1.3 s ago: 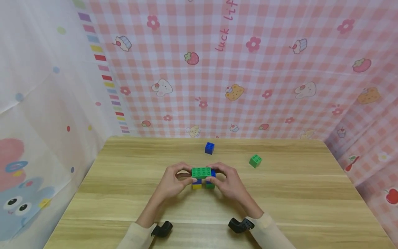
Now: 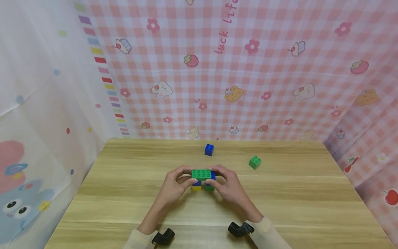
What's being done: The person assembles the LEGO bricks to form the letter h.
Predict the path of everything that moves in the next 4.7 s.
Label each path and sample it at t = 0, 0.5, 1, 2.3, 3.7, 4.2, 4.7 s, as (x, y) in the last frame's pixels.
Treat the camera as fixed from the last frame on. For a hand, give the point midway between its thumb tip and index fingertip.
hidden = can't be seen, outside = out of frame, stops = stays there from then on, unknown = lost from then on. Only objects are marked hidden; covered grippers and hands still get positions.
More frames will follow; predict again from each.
right hand: (204, 173) (206, 172) (214, 165) (243, 154) (251, 158) (250, 158) (246, 160)

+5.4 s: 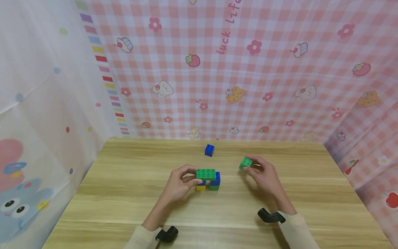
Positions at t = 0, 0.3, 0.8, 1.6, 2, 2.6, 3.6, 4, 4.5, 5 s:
long flat green LEGO plate: (206, 174) (208, 174) (213, 174) (221, 176) (223, 178) (230, 176) stops
blue-on-yellow LEGO brick stack: (201, 185) (203, 185) (208, 185) (215, 187) (217, 188) (220, 188) stops
blue-on-green LEGO brick stack: (215, 183) (217, 182) (221, 183) (229, 184) (231, 186) (234, 187) (234, 188) (234, 188) (234, 187) (235, 185)
small square green LEGO brick: (246, 164) (242, 163) (238, 163) (228, 164) (225, 166) (223, 172) stops
left hand: (200, 174) (202, 174) (206, 173) (214, 175) (216, 176) stops
right hand: (242, 160) (239, 160) (234, 159) (225, 161) (222, 163) (219, 167) (219, 169) stops

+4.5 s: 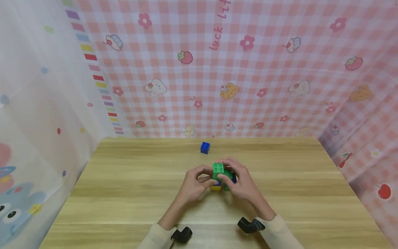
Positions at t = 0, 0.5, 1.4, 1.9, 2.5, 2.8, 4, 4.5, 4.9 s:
left hand: (215, 175) (215, 175) (205, 171) (195, 160) (198, 152) (201, 148) stops

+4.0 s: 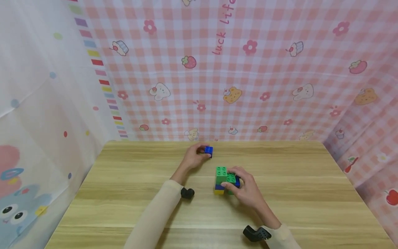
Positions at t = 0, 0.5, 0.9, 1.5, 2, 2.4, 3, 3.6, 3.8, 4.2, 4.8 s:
small square blue LEGO brick: (208, 151) (208, 153) (207, 154) (206, 157) (207, 160) (207, 161) (208, 159) (212, 159) (214, 160) (218, 163) (221, 164)
left hand: (208, 149) (207, 151) (207, 151) (205, 155) (207, 157) (207, 158) (207, 157) (211, 156) (213, 157) (218, 160) (221, 162)

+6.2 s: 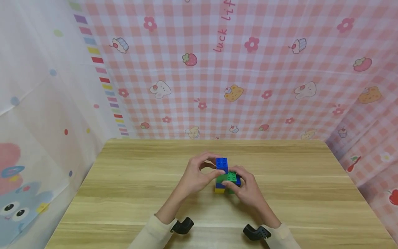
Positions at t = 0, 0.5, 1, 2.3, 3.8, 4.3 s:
long flat green LEGO plate: (229, 178) (230, 178) (230, 178) (229, 178) (222, 174) (221, 172)
small square green LEGO brick: (221, 178) (222, 178) (222, 178) (222, 177) (216, 169) (215, 166)
small square blue LEGO brick: (222, 165) (223, 166) (223, 166) (223, 166) (216, 156) (215, 153)
left hand: (222, 164) (223, 164) (223, 165) (218, 173) (212, 169) (211, 168)
right hand: (221, 173) (222, 173) (221, 174) (230, 176) (225, 173) (226, 172)

